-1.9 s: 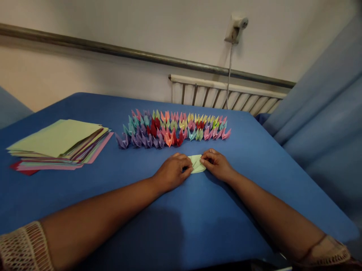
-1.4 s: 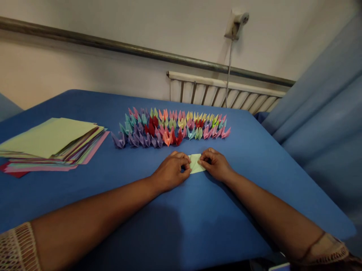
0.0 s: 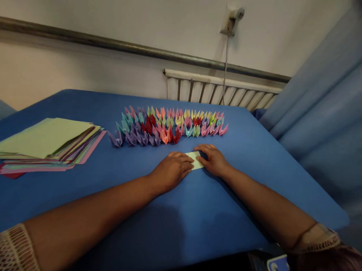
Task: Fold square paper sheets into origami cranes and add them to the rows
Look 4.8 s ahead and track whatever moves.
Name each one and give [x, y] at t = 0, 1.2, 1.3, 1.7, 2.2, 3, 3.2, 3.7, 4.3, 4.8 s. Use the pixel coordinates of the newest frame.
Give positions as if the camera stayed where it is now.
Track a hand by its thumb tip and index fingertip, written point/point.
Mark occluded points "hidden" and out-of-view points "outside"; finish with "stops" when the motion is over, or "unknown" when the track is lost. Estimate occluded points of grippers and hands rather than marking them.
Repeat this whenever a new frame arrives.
left hand: [192, 171]/[196, 169] [185, 163]/[189, 163] [185, 163]/[189, 161] [191, 171]/[193, 166] [188, 161]/[187, 163] [186, 170]/[192, 163] [188, 171]/[196, 162] [188, 168]/[193, 164] [189, 167]/[193, 163] [189, 166]/[193, 161]
right hand: [198, 157]/[193, 150] [198, 172]/[194, 164] [198, 171]/[194, 164] [196, 166]/[195, 166] [196, 161]/[199, 164] [201, 168]/[195, 166] [200, 168]/[195, 165] [204, 158]/[202, 155] [203, 160]/[201, 154] [198, 160]/[197, 157]

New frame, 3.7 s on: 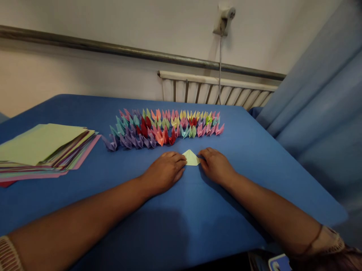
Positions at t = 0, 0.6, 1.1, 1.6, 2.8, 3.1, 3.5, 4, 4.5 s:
pale green folded origami paper: [191, 158] [191, 160] [188, 162] [185, 161] [186, 158] [183, 163] [186, 159] [185, 155] [181, 155]
left hand: [185, 170]/[190, 166] [185, 168]/[190, 164] [186, 168]/[190, 162] [182, 166]/[185, 166] [184, 161]/[182, 151] [184, 156]/[180, 158] [185, 159]/[181, 162] [185, 162]/[185, 153] [179, 148]/[183, 156]
right hand: [200, 159]/[199, 156] [200, 161]/[198, 154] [195, 161]/[194, 158] [186, 160]/[191, 160] [185, 154]/[189, 156] [182, 159]/[185, 161] [184, 156]/[187, 158] [186, 152]/[186, 157] [184, 155]/[183, 158]

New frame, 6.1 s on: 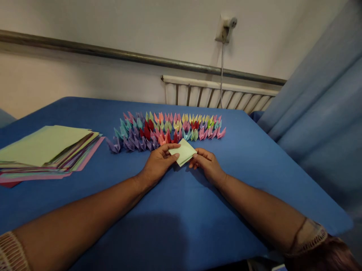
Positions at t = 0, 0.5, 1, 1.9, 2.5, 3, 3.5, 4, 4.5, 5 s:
pale green folded origami paper: [183, 152] [184, 153] [185, 155] [180, 157] [182, 160] [183, 160] [188, 156] [185, 161] [180, 159] [181, 174]
left hand: [182, 155]/[181, 147] [183, 157]/[182, 146] [188, 164]/[185, 150] [177, 155]/[177, 152] [176, 154]/[177, 152] [178, 154]/[176, 148] [187, 164]/[186, 150] [187, 161]/[186, 156] [182, 153]/[181, 152] [190, 167]/[186, 159]
right hand: [192, 155]/[190, 158] [191, 156]/[189, 158] [189, 156]/[191, 162] [190, 160]/[192, 169] [191, 160]/[183, 154] [190, 161]/[187, 160] [193, 157]/[192, 155] [190, 162]/[189, 161] stops

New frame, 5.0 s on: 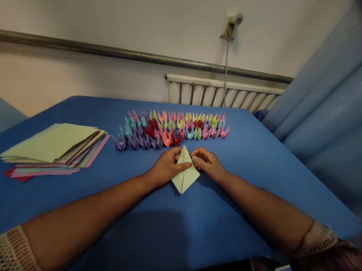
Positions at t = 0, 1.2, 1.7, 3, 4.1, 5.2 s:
left hand: [194, 165]/[189, 157] [192, 172]/[190, 168] [190, 168]/[186, 171] [188, 167]/[185, 170] [186, 170]/[190, 169] [181, 181]/[188, 176]
right hand: [192, 159]/[193, 160] [207, 165]/[201, 159] [209, 181]/[195, 169] [205, 182]/[198, 164] [198, 180]/[203, 156] [193, 194]/[192, 166]

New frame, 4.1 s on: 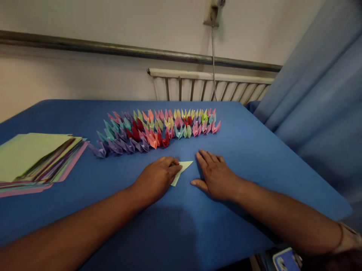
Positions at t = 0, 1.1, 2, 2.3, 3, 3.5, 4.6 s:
pale green folded origami paper: [180, 170] [176, 170] [176, 171] [178, 169] [174, 161] [179, 161] [182, 165]
left hand: [177, 173]/[182, 171] [172, 185]/[179, 179] [171, 191]/[180, 179] [173, 182]/[180, 178] [173, 157]/[171, 157] [181, 167]/[176, 163] [181, 181]/[187, 174]
right hand: [190, 183]/[195, 155] [185, 198]/[183, 168] [186, 189]/[187, 160] [188, 177]/[191, 154] [183, 156]/[191, 140] [182, 158]/[188, 156] [190, 177]/[187, 170]

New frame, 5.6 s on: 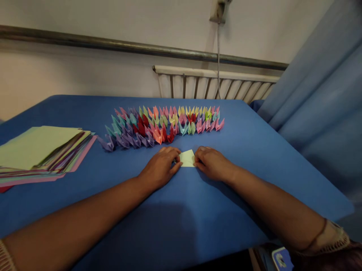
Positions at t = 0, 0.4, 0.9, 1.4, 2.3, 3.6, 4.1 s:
left hand: [181, 163]/[181, 163] [181, 171]/[187, 170] [183, 168]/[190, 165] [183, 165]/[192, 152] [183, 166]/[189, 160] [180, 164]/[187, 162] [181, 167]/[185, 161]
right hand: [195, 163]/[196, 165] [194, 165]/[198, 164] [193, 157]/[195, 149] [190, 161]/[192, 159] [200, 163]/[199, 165] [188, 166]/[189, 163] [187, 164]/[190, 158]

